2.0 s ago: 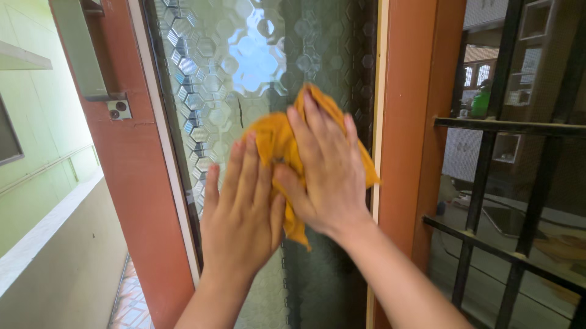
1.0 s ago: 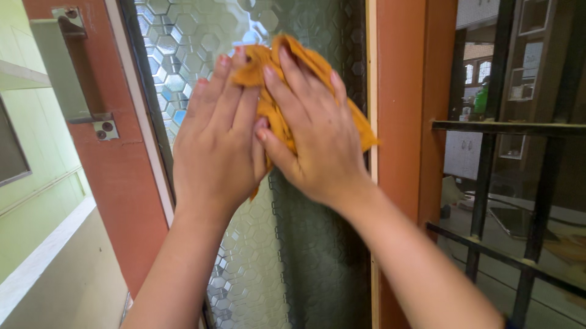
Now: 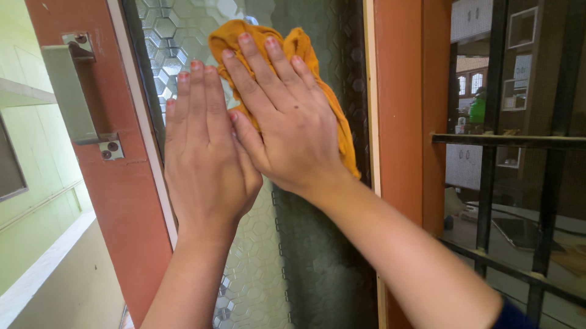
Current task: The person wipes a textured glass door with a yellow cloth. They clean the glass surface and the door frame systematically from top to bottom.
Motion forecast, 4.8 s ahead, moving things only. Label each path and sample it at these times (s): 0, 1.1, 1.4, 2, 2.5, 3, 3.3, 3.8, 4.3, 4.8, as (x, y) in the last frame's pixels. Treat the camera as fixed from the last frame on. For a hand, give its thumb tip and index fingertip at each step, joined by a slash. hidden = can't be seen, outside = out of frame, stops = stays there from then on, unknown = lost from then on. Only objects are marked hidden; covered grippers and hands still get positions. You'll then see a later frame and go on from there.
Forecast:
yellow cloth: (284, 78) (248, 45) (262, 106) (246, 50) (261, 128) (257, 59) (299, 60) (317, 149) (256, 67) (334, 115)
left hand: (234, 121)/(207, 68) (237, 131)/(204, 81) (221, 139)/(205, 112) (225, 150)/(189, 102) (214, 150)/(193, 112) (221, 154)/(197, 108) (220, 152)/(195, 105) (222, 149)/(195, 99) (220, 154)/(199, 104) (218, 153)/(194, 100)
right hand: (233, 112)/(231, 51) (203, 37)/outside (234, 135)/(212, 95) (209, 70)/(178, 14) (226, 158)/(203, 118) (215, 79)/(195, 18) (263, 57)/(269, 1) (286, 157)/(297, 106) (220, 94)/(195, 31) (305, 123)/(327, 70)

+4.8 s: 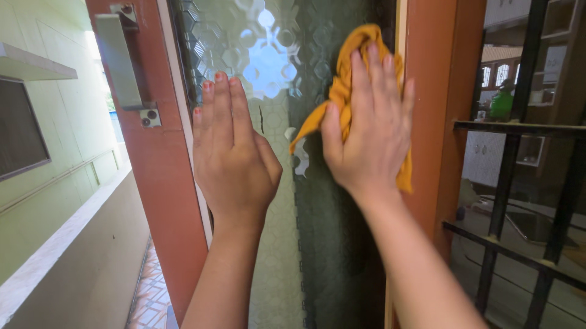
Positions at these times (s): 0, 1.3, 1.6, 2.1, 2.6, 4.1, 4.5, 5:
yellow cloth: (362, 101) (427, 125) (428, 63) (429, 93) (424, 92) (382, 103) (314, 111) (269, 126)
left hand: (249, 132)/(230, 79) (385, 120)/(384, 71) (381, 121)/(380, 75) (385, 118)/(385, 82) (385, 123)/(393, 77) (304, 198)/(281, 158) (290, 208)/(266, 174) (270, 240)/(268, 215)
right hand: (332, 107)/(359, 55) (407, 143)/(443, 99) (409, 72)/(454, 28) (412, 105)/(457, 64) (390, 109)/(444, 63) (317, 102)/(340, 47) (253, 132)/(244, 73) (208, 150)/(192, 105)

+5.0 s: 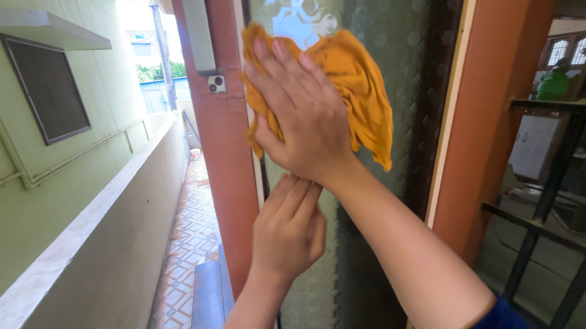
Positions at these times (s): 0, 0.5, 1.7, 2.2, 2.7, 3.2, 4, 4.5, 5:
yellow cloth: (325, 90) (316, 100) (314, 123) (320, 183) (365, 88) (357, 193) (392, 117) (399, 155) (376, 137)
left hand: (313, 208)/(313, 183) (241, 188)/(208, 160) (240, 200)/(218, 166) (251, 201)/(232, 164) (244, 205)/(233, 166) (255, 203)/(252, 165) (260, 201)/(256, 164) (325, 150)/(300, 99) (315, 150)/(301, 102)
right hand: (260, 112)/(248, 63) (257, 105)/(259, 74) (265, 126)/(280, 72) (279, 205)/(268, 168) (318, 108)/(313, 58) (322, 190)/(341, 154) (350, 110)/(366, 62) (359, 156)/(372, 113) (342, 147)/(336, 106)

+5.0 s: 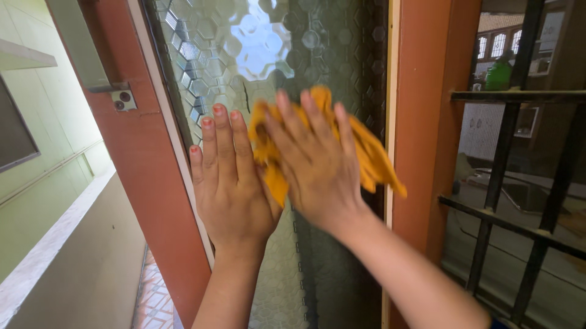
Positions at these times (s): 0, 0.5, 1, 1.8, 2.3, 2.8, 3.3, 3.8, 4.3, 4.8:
yellow cloth: (316, 144) (282, 100) (310, 137) (278, 150) (252, 95) (253, 151) (262, 198) (267, 217) (235, 57) (291, 42)
left hand: (256, 163)/(233, 116) (258, 165)/(222, 123) (285, 166)/(260, 122) (262, 183)/(246, 136) (233, 140)/(215, 85) (234, 187)/(222, 145) (241, 233)/(231, 198) (238, 257)/(233, 215) (220, 113)/(189, 41) (270, 85)/(257, 10)
right hand: (284, 158)/(271, 117) (253, 124)/(224, 83) (306, 176)/(317, 127) (276, 191)/(270, 140) (249, 148)/(237, 80) (254, 192)/(244, 137) (258, 238)/(251, 191) (256, 259)/(253, 209) (224, 111)/(217, 41) (281, 87)/(294, 12)

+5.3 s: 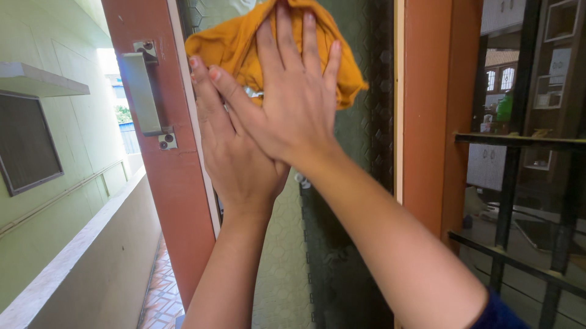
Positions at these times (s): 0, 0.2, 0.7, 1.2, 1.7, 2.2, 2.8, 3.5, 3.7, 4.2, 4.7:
yellow cloth: (275, 55) (295, 53) (322, 74) (301, 113) (322, 125) (331, 114) (320, 123) (318, 117) (312, 112) (300, 160) (315, 102)
left hand: (283, 105)/(215, 68) (278, 122)/(217, 70) (265, 122)/(234, 69) (264, 128)/(254, 105) (282, 155)/(286, 129) (318, 179)/(291, 121) (272, 131)/(263, 111) (285, 137)/(274, 93) (320, 151)/(312, 91) (307, 192)/(291, 144) (334, 125)/(322, 62)
right hand: (223, 79)/(267, 20) (263, 71)/(304, 19) (276, 62)/(323, 21) (271, 128)/(279, 111) (284, 100)/(320, 53) (297, 87)/(312, 39) (282, 167)/(290, 103) (280, 147)/(288, 95) (289, 168)/(294, 97) (334, 132)/(338, 81) (375, 116)/(369, 67)

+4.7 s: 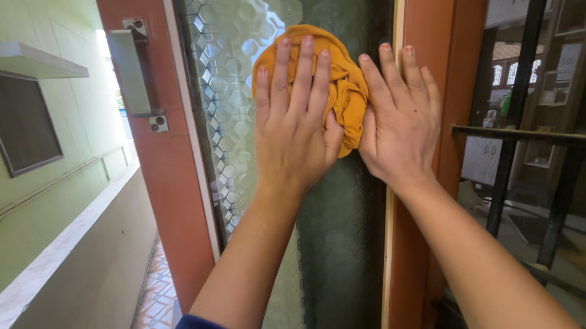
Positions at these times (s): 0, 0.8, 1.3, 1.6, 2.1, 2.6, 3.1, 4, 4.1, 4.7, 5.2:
yellow cloth: (311, 90) (295, 109) (315, 164) (282, 127) (331, 117) (267, 112) (290, 140) (318, 174) (310, 177) (327, 152) (312, 187)
left hand: (330, 113)/(319, 49) (303, 125)/(286, 71) (320, 182)/(313, 134) (293, 147)/(275, 94) (344, 137)/(340, 84) (279, 133)/(263, 77) (305, 155)/(288, 107) (330, 191)/(315, 143) (321, 193)/(304, 144) (345, 192)/(326, 124) (278, 190)/(268, 139)
right hand: (372, 106)/(366, 56) (358, 125)/(365, 73) (346, 130)/(364, 75) (362, 123)/(370, 83) (370, 132)/(388, 74) (366, 130)/(367, 85) (362, 125)/(366, 81) (359, 157)/(372, 89) (357, 161)/(368, 95) (321, 192)/(331, 114) (323, 207)/(327, 165)

